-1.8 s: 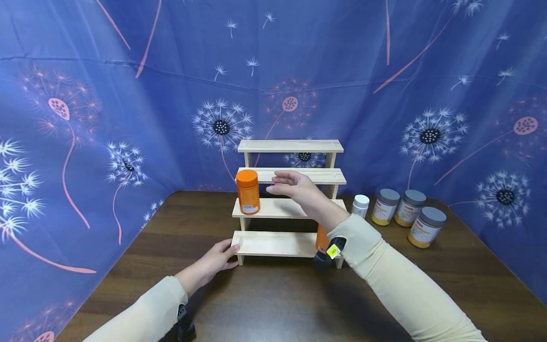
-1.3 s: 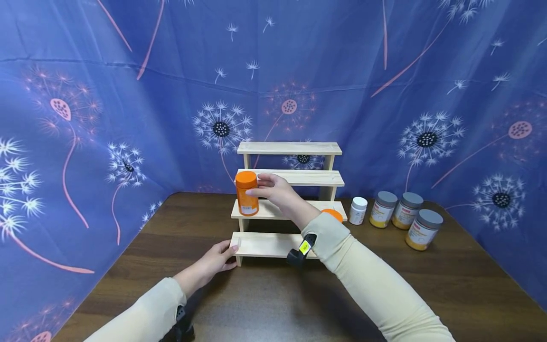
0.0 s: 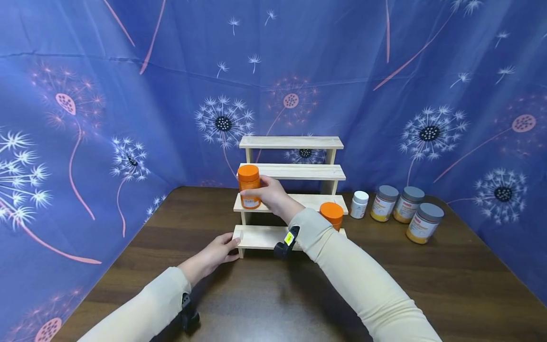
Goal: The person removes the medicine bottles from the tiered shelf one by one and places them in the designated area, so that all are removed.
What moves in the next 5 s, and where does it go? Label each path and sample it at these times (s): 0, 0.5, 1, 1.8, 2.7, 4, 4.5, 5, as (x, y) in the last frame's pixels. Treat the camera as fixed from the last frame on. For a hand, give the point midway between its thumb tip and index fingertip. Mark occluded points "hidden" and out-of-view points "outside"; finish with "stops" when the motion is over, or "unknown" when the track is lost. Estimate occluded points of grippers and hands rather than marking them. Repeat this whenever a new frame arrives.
orange medicine bottle: (250, 186) (254, 180) (273, 175) (328, 170) (358, 177) (388, 201) (393, 213) (395, 220)
right hand: (248, 184) (253, 178) (275, 171) (332, 166) (362, 172) (397, 196) (401, 211) (405, 217)

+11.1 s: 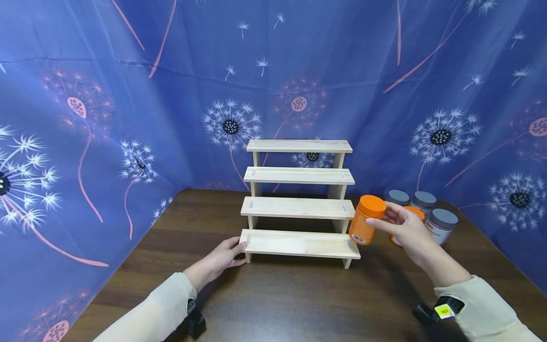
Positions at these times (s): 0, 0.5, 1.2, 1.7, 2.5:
orange medicine bottle: (367, 219) (377, 218) (382, 221) (378, 223) hidden
right hand: (381, 210) (389, 209) (392, 213) (391, 216) unknown

